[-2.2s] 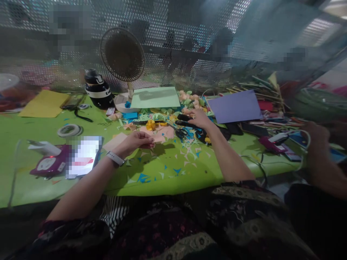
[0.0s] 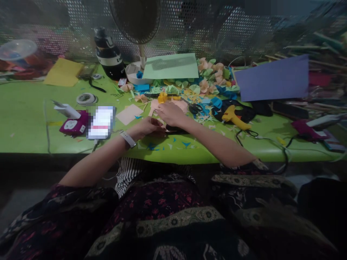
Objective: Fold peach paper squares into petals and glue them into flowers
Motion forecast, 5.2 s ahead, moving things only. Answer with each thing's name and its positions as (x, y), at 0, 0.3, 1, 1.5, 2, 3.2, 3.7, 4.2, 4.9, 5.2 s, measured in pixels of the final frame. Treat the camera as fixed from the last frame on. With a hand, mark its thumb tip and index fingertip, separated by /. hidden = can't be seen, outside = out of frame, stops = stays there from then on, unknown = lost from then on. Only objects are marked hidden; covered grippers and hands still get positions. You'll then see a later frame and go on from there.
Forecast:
black stapler: (175, 130) (175, 130) (175, 130) (175, 130) (175, 130) hidden hidden (178, 126) (178, 120) (196, 87)
folded peach paper flower: (164, 129) (164, 130) (164, 130) (165, 130) hidden hidden hidden hidden (166, 122) (168, 114)
left hand: (167, 130)/(163, 128) (168, 130)/(163, 128) (167, 130)/(162, 128) (167, 130)/(162, 128) (167, 130)/(163, 128) (191, 114)/(182, 120) (187, 111)/(179, 120) (169, 105)/(169, 101) (170, 125)/(167, 123) (168, 115)/(167, 112)

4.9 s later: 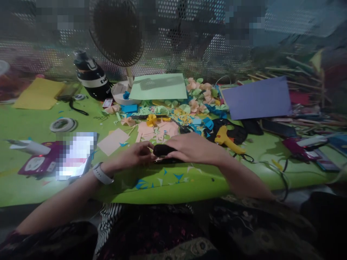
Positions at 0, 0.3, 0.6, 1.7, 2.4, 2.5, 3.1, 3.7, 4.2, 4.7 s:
black stapler: (165, 152) (184, 110) (180, 113) (183, 117) stops
folded peach paper flower: (153, 152) (155, 143) (156, 143) (154, 140) (155, 141) stops
left hand: (157, 157)/(155, 152) (154, 146)/(155, 138) (154, 146)/(154, 139) (151, 142)/(153, 134) stops
right hand: (168, 153)/(168, 150) (183, 111)/(183, 105) (182, 113)/(182, 108) (158, 143)/(156, 143) (157, 143)/(156, 143) (157, 143)/(156, 144) (158, 143)/(156, 142) (158, 143)/(156, 143) (156, 146)/(154, 145) (155, 145)/(153, 142)

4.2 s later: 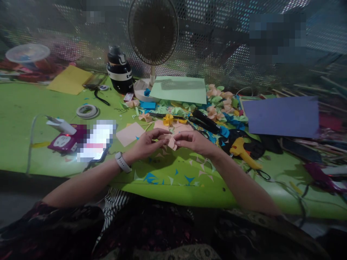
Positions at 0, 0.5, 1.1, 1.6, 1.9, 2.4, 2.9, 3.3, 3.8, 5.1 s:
left hand: (169, 141)/(171, 134) (170, 142)/(171, 135) (170, 141)/(169, 135) (169, 140)/(169, 133) (170, 140)/(168, 137) (171, 150)/(174, 139) (171, 149)/(171, 138) (170, 149)/(170, 139) (168, 145)/(172, 132) (166, 138)/(171, 133)
right hand: (174, 145)/(171, 144) (172, 144)/(169, 140) (170, 148)/(167, 143) (167, 147)/(166, 148) (166, 146)/(167, 149) (170, 148)/(163, 145) (172, 150)/(165, 148) (165, 145)/(168, 152) (172, 137)/(174, 142) (171, 137)/(175, 137)

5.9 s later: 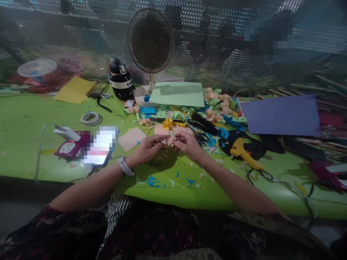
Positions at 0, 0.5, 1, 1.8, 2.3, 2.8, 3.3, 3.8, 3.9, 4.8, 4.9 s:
left hand: (165, 144)/(171, 137) (166, 141)/(170, 136) (167, 141)/(168, 137) (167, 141)/(172, 139) (165, 139)/(168, 138) (166, 139)/(168, 134) (163, 142)/(168, 137) (163, 137)/(166, 127) (162, 135)/(164, 127) (162, 136)/(164, 130) (162, 136)/(164, 130)
right hand: (172, 143)/(173, 140) (171, 143)/(172, 138) (173, 141)/(169, 136) (172, 141)/(165, 138) (165, 150)/(162, 135) (173, 143)/(170, 132) (173, 141)/(170, 141) (174, 137)/(174, 139) (175, 137)/(174, 139) (173, 139)/(172, 140) (173, 139)/(172, 140)

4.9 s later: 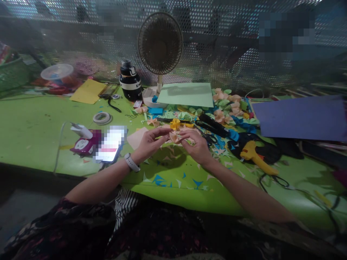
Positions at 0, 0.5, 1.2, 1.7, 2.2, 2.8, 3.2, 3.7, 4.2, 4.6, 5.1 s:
folded peach paper flower: (175, 136) (174, 140) (173, 142) (173, 143) (174, 140) (174, 140) (173, 140) (176, 140) (176, 143) (175, 143) (173, 147)
left hand: (170, 137)/(172, 130) (171, 141)/(174, 137) (167, 143)/(170, 142) (166, 145)/(167, 145) (165, 140)/(165, 142) (168, 143)/(167, 144) (168, 142)/(164, 147) (174, 139)/(169, 141) (178, 146)/(171, 145) (178, 147)/(169, 154) (178, 152)/(170, 158)
right hand: (180, 140)/(179, 141) (180, 141)/(178, 142) (178, 143)/(175, 144) (176, 146)/(174, 144) (181, 142)/(183, 141) (175, 142)/(177, 143) (177, 140)/(178, 143) (178, 140)/(180, 142) (177, 144)/(178, 146) (176, 145)/(178, 148) (174, 149)/(175, 150)

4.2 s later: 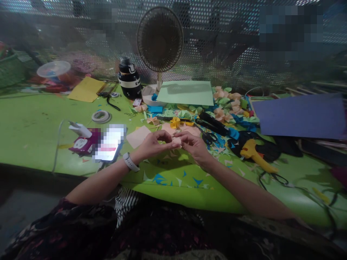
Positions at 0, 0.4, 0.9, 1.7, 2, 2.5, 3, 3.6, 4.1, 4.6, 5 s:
folded peach paper flower: (176, 142) (176, 142) (173, 146) (174, 140) (175, 134) (175, 134) (175, 134) (176, 139) stops
left hand: (178, 145)/(171, 144) (178, 146)/(170, 153) (179, 151)/(171, 157) (173, 143)/(176, 135) (170, 133)/(170, 128) (172, 135)/(171, 131) (171, 137)/(174, 133) (170, 143)/(170, 144) (176, 145)/(177, 141) (173, 144)/(179, 138) (172, 143)/(178, 137)
right hand: (177, 143)/(179, 145) (176, 144)/(179, 146) (174, 148)/(175, 149) (178, 141)/(178, 141) (185, 135)/(187, 129) (183, 136)/(182, 130) (182, 138)/(180, 133) (178, 141)/(177, 141) (178, 145)/(178, 147) (179, 143)/(181, 146) (181, 142)/(178, 139)

